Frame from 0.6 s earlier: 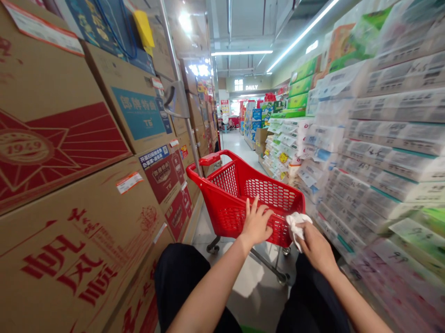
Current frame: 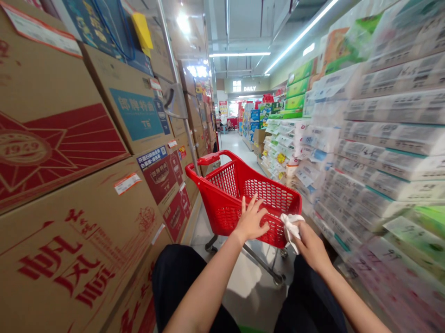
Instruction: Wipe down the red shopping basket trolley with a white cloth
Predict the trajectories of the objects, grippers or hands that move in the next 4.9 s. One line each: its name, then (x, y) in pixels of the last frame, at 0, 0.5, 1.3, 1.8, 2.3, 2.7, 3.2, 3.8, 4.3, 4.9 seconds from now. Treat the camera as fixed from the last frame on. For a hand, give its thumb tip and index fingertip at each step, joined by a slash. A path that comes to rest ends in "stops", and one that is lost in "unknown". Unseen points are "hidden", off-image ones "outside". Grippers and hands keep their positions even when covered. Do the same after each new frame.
white cloth: (291, 227) (285, 222) (287, 217) (275, 225) (274, 223) (274, 221) (281, 215) (268, 214) (258, 223) (260, 213)
left hand: (267, 224)/(267, 214) (257, 214)/(254, 200) (263, 220)/(267, 210) (249, 219)/(257, 211) (263, 218)/(262, 208) (270, 230)/(262, 213) (263, 228)/(264, 224) (249, 228)/(252, 224) (240, 220)/(243, 219) (252, 227)/(244, 203)
right hand: (292, 234)/(290, 230) (289, 233)/(283, 223) (285, 223)/(280, 213) (275, 232)/(269, 220) (270, 236)/(263, 221) (279, 228)/(273, 214) (289, 222)/(282, 207) (273, 217)/(266, 206) (263, 229)/(254, 217) (263, 218)/(256, 208)

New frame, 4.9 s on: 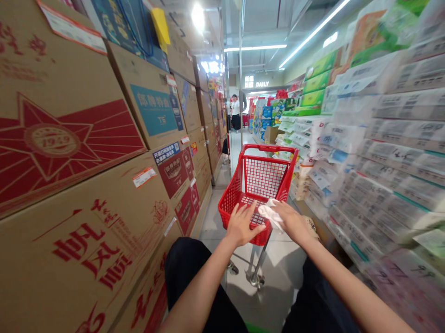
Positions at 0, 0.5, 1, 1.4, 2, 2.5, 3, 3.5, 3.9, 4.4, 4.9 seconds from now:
white cloth: (271, 214) (266, 215) (260, 219) (269, 210) (265, 204) (263, 207) (265, 205) (272, 202) (279, 199) (281, 198) (282, 198)
left hand: (263, 227)/(256, 202) (267, 240)/(256, 202) (265, 234)/(253, 200) (255, 226)/(257, 216) (243, 221)/(250, 206) (243, 223)/(253, 207) (240, 223)/(249, 209) (251, 217)/(255, 201) (252, 219)/(258, 200) stops
right hand: (275, 219)/(267, 208) (271, 222)/(262, 211) (267, 226)/(257, 215) (276, 214)/(268, 203) (272, 211)/(264, 200) (272, 212)/(262, 201) (274, 212)/(264, 200) (281, 210)/(270, 197) (287, 207)/(280, 193) stops

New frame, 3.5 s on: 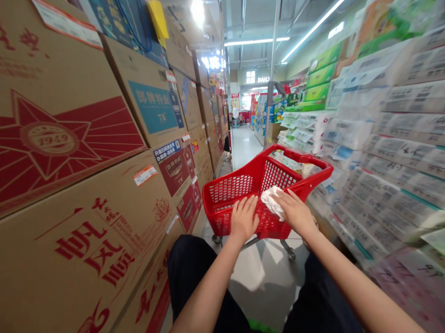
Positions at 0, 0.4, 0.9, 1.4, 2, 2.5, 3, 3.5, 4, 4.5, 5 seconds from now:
red shopping basket trolley: (263, 192) (264, 193) (265, 193) (265, 194) (265, 192) (265, 192) (266, 193) (272, 191) (269, 191) (263, 190) (262, 190)
white cloth: (274, 201) (281, 198) (283, 197) (285, 196) (271, 201) (271, 201) (271, 202) (280, 205) (275, 206) (263, 215) (260, 223)
left hand: (253, 216)/(257, 200) (254, 218)/(260, 199) (256, 219)/(261, 201) (257, 220)/(262, 201) (242, 219)/(246, 202) (233, 221)/(233, 203) (234, 223)/(234, 203) (245, 227)/(246, 216) (250, 227)/(250, 216) (254, 229)/(254, 217) (253, 226)/(252, 209)
right hand: (283, 209)/(272, 196) (290, 206)/(282, 192) (289, 205)/(282, 191) (290, 204)/(283, 190) (276, 209)/(268, 196) (276, 208)/(269, 196) (275, 210)/(268, 197) (285, 211)/(278, 198) (282, 214)/(273, 200) (271, 222)/(261, 209) (270, 233)/(257, 217)

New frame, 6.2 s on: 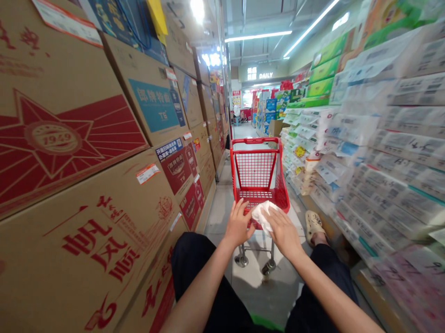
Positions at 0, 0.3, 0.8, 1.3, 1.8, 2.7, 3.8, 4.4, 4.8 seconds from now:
red shopping basket trolley: (258, 184) (259, 184) (260, 185) (260, 186) (259, 187) (257, 188) (262, 190) (266, 191) (267, 190)
white cloth: (265, 216) (284, 214) (287, 216) (280, 218) (287, 221) (296, 221) (290, 211) (295, 212) (288, 210)
left hand: (251, 224)/(256, 207) (246, 223)/(255, 208) (253, 224)/(262, 207) (257, 227)/(266, 207) (263, 228)/(275, 207) (261, 218)/(272, 199) (266, 218)/(272, 195) (275, 217)/(279, 197) (290, 220)/(288, 200)
right hand: (273, 228)/(262, 210) (289, 225)/(280, 208) (294, 229)/(285, 211) (289, 234)/(277, 215) (292, 234)/(285, 215) (301, 232)/(295, 214) (296, 223)/(286, 205) (297, 227)/(291, 205) (293, 223)/(304, 198)

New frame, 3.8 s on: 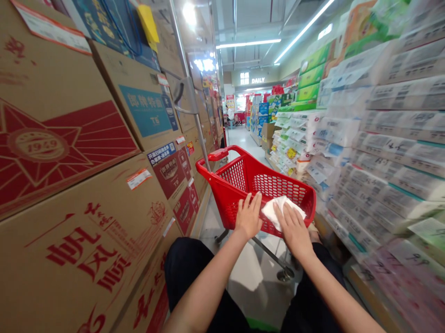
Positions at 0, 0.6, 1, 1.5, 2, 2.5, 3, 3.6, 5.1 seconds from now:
white cloth: (282, 211) (287, 212) (279, 210) (278, 211) (249, 200) (243, 197) (236, 197) (259, 211) (265, 219)
left hand: (259, 219)/(264, 196) (268, 218)/(271, 198) (282, 220)/(280, 200) (286, 220)/(291, 207) (256, 209)/(261, 195) (243, 205)/(253, 194) (236, 203)/(247, 193) (256, 223)/(267, 212) (267, 216)/(268, 213)
right hand: (288, 223)/(277, 206) (289, 227)/(282, 206) (285, 223)/(294, 198) (291, 224)/(294, 217) (287, 220)/(293, 217) (287, 218)/(293, 218) (286, 219)/(292, 221) (285, 220)/(292, 223) (281, 220)/(285, 221)

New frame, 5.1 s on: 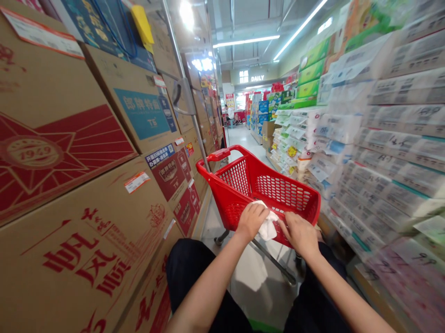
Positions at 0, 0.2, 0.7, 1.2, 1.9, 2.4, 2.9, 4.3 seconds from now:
white cloth: (265, 220) (266, 209) (269, 222) (264, 219) (248, 209) (265, 223) (248, 213) (257, 221)
left hand: (266, 217)/(267, 213) (264, 206)/(265, 200) (267, 215)/(271, 207) (261, 213)/(267, 206) (250, 209)/(255, 198) (271, 227)/(275, 210) (257, 218)/(255, 205) (267, 236)/(264, 212)
right hand: (281, 221)/(285, 221) (282, 223)/(284, 220) (284, 227)/(283, 222) (292, 230)/(291, 223) (285, 228)/(288, 226) (282, 229)/(283, 227) (274, 230)/(271, 217) (270, 220)/(268, 203)

